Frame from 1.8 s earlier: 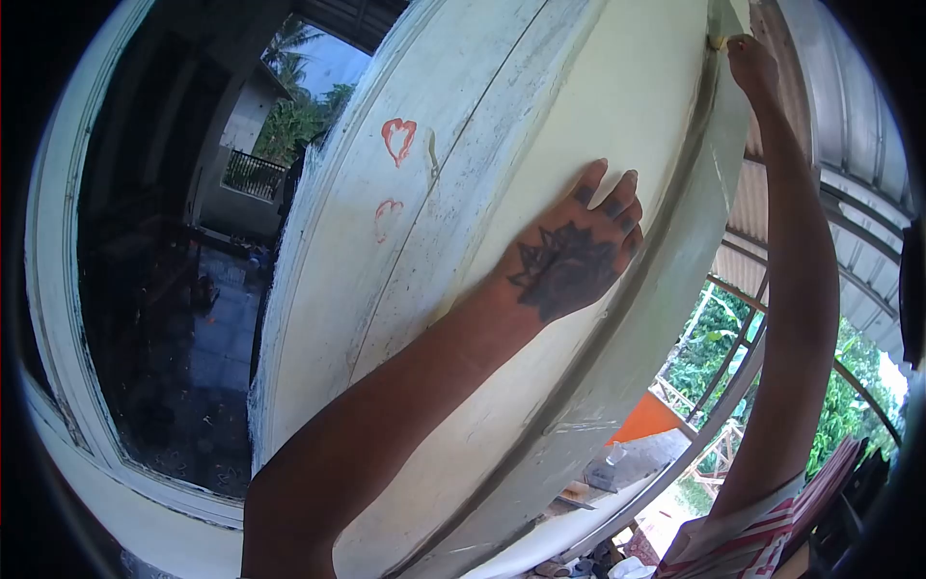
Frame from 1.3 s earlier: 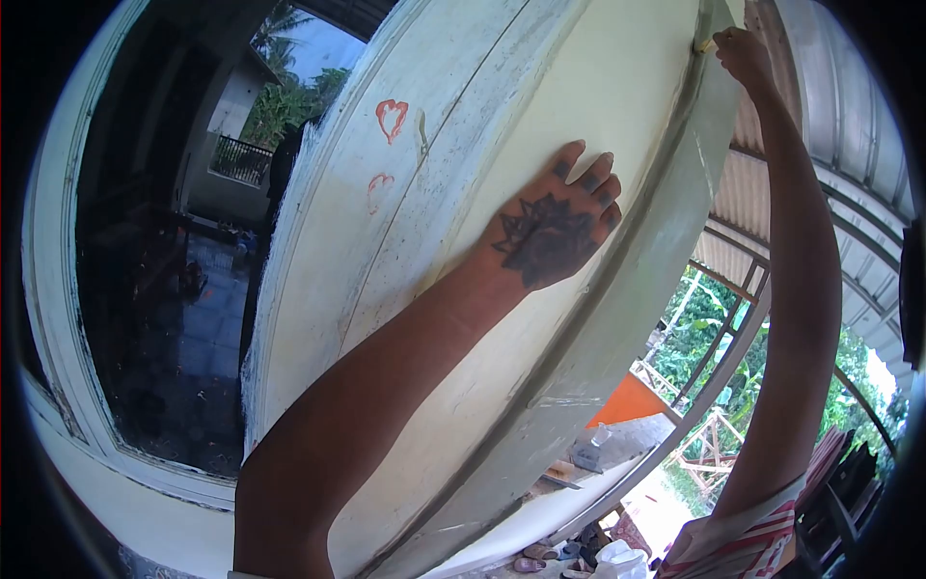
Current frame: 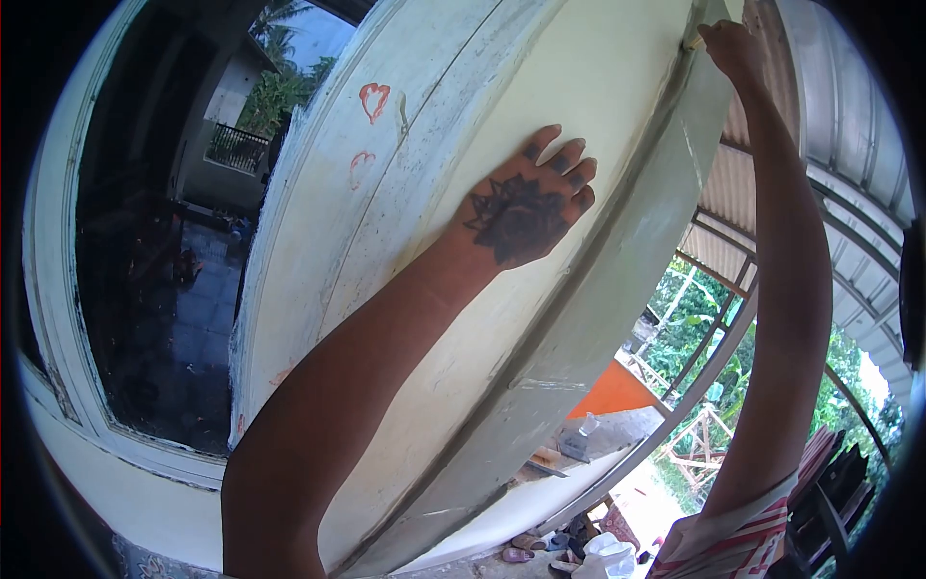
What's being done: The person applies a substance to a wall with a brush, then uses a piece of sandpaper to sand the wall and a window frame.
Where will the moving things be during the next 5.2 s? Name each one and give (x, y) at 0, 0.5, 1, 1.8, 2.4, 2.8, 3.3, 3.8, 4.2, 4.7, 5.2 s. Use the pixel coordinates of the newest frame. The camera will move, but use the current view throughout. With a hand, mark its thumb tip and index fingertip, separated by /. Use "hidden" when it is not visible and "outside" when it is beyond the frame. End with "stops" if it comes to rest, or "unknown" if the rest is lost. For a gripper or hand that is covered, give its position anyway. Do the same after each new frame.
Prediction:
paintbrush with red-tipped handle: (697, 42) (709, 26) (717, 36) (719, 13) (704, 29) (698, 43) (718, 37) (714, 49) (702, 61) (711, 53) (691, 94)
left hand: (566, 203)/(570, 191) (563, 201)/(565, 190) (568, 207)/(571, 192) (560, 203)/(565, 182) (566, 207)/(570, 189) (563, 204)/(565, 189) (557, 215)/(560, 203) (558, 215)/(562, 201) (566, 219)/(570, 203) (560, 222)/(563, 201) (560, 230)/(570, 202)
right hand: (703, 24)/(713, 31) (716, 15)/(723, 18) (723, 20)/(732, 32) (726, 11)/(732, 12) (714, 23)/(722, 32) (705, 22)/(719, 39) (730, 35)/(734, 37) (721, 54)/(717, 40) (716, 65)/(709, 51) (725, 59)/(718, 46) (717, 106)/(699, 92)

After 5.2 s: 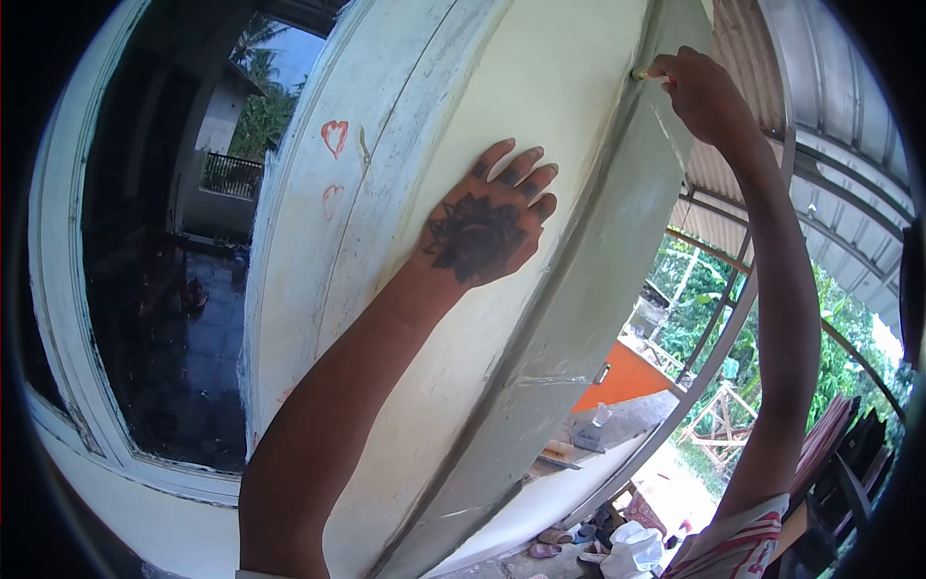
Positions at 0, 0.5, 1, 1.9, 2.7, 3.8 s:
paintbrush with red-tipped handle: (653, 77) (667, 71) (673, 81) (696, 74) (685, 89) hidden
right hand: (680, 86)/(660, 74) (685, 80)/(670, 67) (691, 85)/(681, 71) (709, 86)/(706, 72) (697, 94)/(696, 81) (704, 90)/(703, 84)

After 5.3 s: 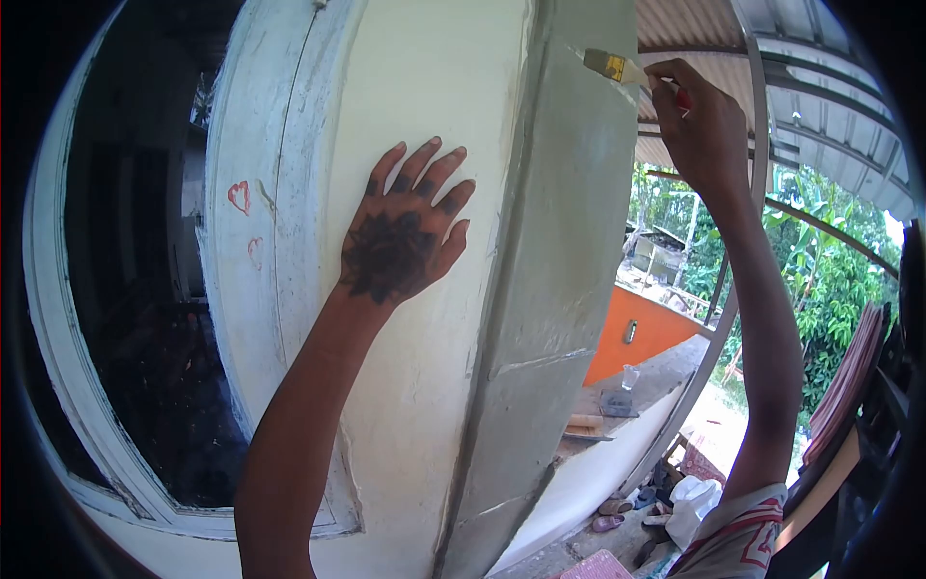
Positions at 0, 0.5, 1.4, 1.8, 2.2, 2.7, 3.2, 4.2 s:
paintbrush with red-tipped handle: (631, 74) (623, 43) hidden hidden hidden hidden outside outside
left hand: (459, 219)/(465, 187) (459, 224)/(463, 186) (444, 314)/(447, 263) (445, 317)/(444, 266) (445, 320)/(444, 269) (427, 359)/(432, 310) (406, 389)/(413, 348) (403, 386)/(410, 349)
right hand: (657, 83)/(652, 73) (655, 62)/(652, 53) outside outside outside outside outside outside

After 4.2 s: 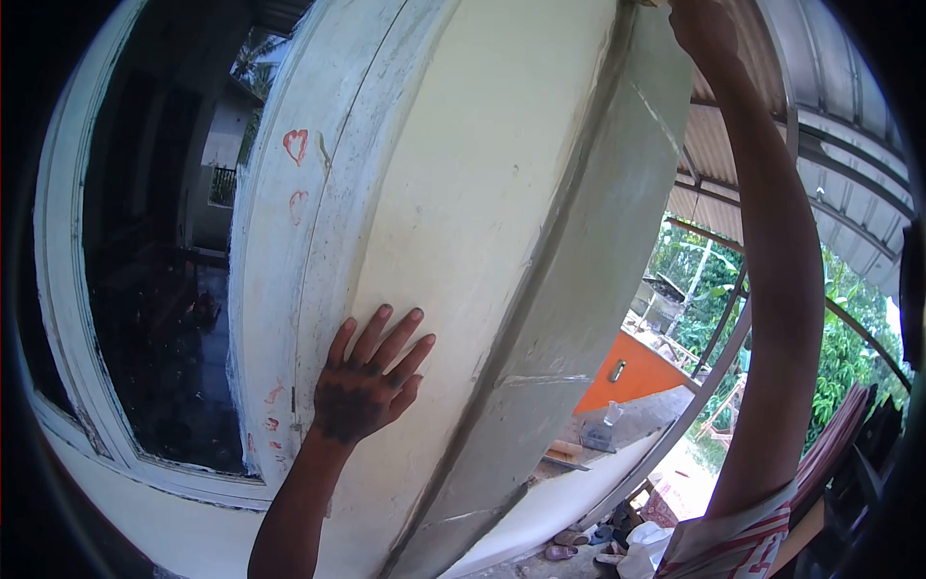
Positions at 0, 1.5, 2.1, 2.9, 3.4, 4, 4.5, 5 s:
paintbrush with red-tipped handle: (654, 3) (647, 427) (663, 500) (651, 493) (641, 497) (628, 492) (628, 496) (644, 511)
left hand: (412, 377)/(429, 340) (417, 387)/(431, 344) (528, 220)/(551, 180) (560, 195)/(569, 151) (570, 203)/(571, 156) (568, 201)/(572, 157) (560, 199)/(571, 157) (548, 210)/(565, 169)
right hand: (683, 4)/outside (663, 461)/(661, 444) (669, 526)/(665, 516) (661, 513)/(655, 506) (650, 516)/(643, 511) (641, 511)/(630, 505) (639, 515)/(631, 509) (655, 535)/(650, 525)

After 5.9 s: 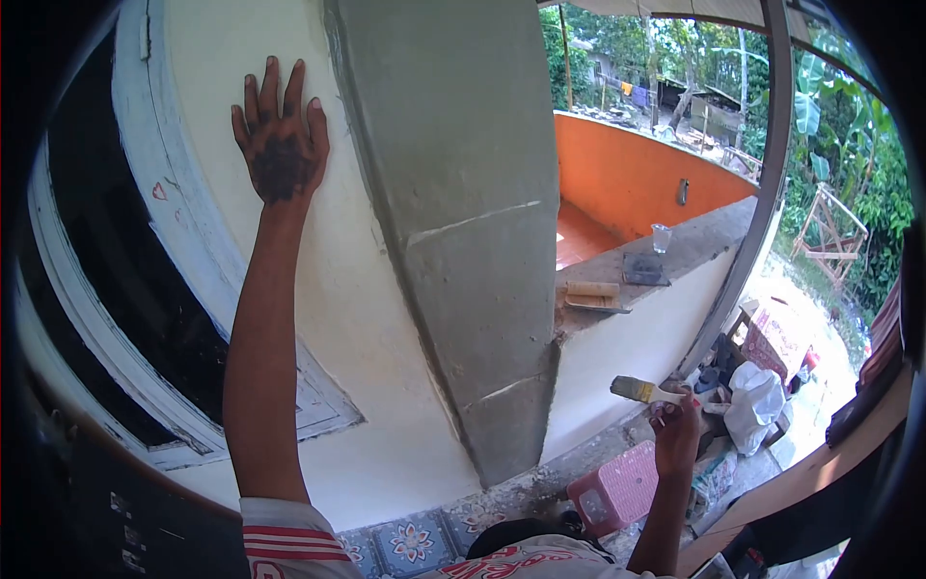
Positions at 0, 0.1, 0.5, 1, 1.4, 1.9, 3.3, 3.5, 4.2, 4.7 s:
paintbrush with red-tipped handle: (650, 392) (655, 388) (618, 359) (612, 368) (562, 347) (434, 280) (396, 278) (386, 247) (565, 327) (726, 484)
left hand: (316, 98)/(304, 61) (317, 98)/(305, 61) (318, 97)/(303, 59) (319, 99)/(308, 61) (312, 113)/(294, 73) (327, 162)/(307, 123) (344, 221)/(334, 183) (344, 220)/(335, 184) (348, 220)/(336, 184) (361, 224)/(346, 187)
right hand: (691, 395)/(679, 392) (691, 388)/(678, 385) (658, 366)/(647, 363) (648, 370)/(632, 365) (603, 353)/(586, 346) (460, 317)/(446, 290) (424, 294)/(404, 273) (416, 270)/(396, 247) (579, 346)/(579, 330) (740, 477)/(740, 477)

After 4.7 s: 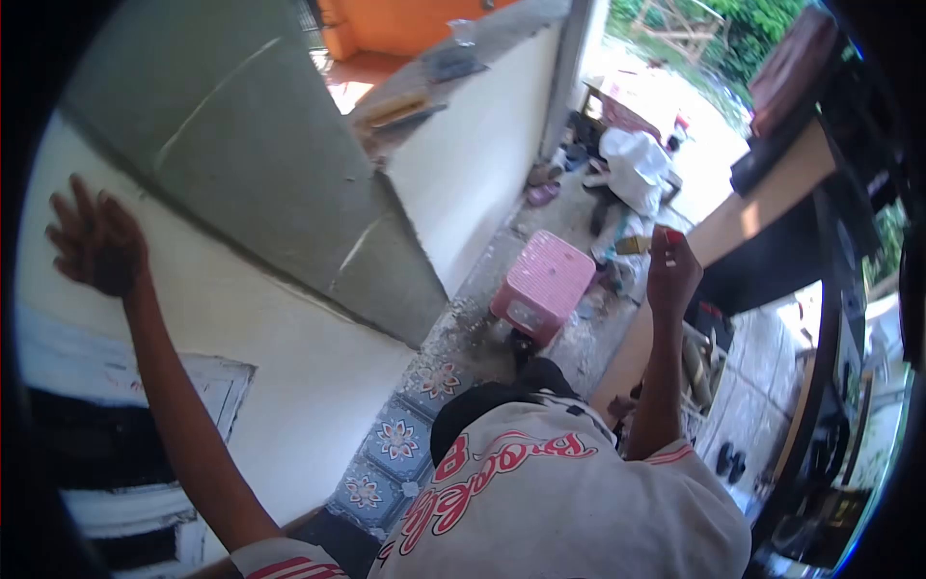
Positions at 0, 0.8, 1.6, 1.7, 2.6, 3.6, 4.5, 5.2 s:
paintbrush with red-tipped handle: (645, 243) (666, 398) (663, 401) (663, 401) hidden hidden hidden hidden
piece of sandpaper: hidden (632, 399) (628, 402) (631, 399) (590, 258) (457, 62) hidden (353, 411)
left hand: (103, 193)/(76, 174) (140, 218)/(105, 194) (150, 197)/(108, 191) (130, 215)/(96, 205) (156, 241)/(129, 224) (510, 454)/(512, 452) (441, 460)/(446, 460) (335, 422)/(361, 426)
right hand: (658, 231)/(658, 231) (688, 380)/(684, 381) (636, 404)/(633, 404) (641, 403)/(640, 406) (599, 269)/(604, 262) (465, 53)/(466, 47) (559, 261)/(562, 244) (360, 385)/(349, 367)

